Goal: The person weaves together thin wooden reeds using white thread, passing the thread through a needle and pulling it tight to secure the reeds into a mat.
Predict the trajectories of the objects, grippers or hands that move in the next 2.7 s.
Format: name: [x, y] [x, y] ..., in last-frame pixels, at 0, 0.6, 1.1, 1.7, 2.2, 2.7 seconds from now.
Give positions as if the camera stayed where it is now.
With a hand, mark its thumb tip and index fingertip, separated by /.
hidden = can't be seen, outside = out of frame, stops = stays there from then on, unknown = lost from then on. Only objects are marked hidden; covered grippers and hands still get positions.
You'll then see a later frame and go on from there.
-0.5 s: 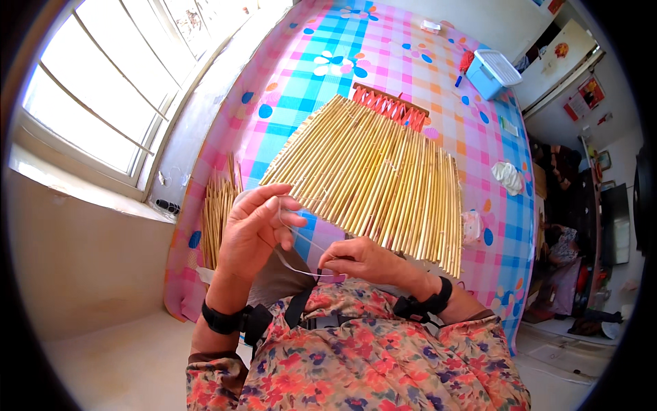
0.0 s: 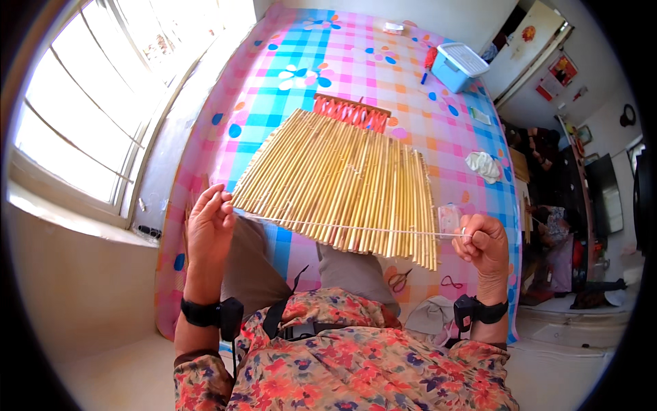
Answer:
white thread with needle: [349, 227] [398, 228] [419, 222] [433, 212] [439, 213] [438, 195]
left hand: [213, 195]/[217, 185] [222, 195]/[226, 186] [254, 215]/[260, 210] [266, 235]/[273, 229] [307, 234]/[314, 233] [302, 217]/[304, 208]
right hand: [470, 235]/[462, 240] [495, 234]/[495, 235] [517, 211]/[514, 212] [554, 197]/[555, 194] [602, 191]/[603, 184] [602, 184]/[601, 179]

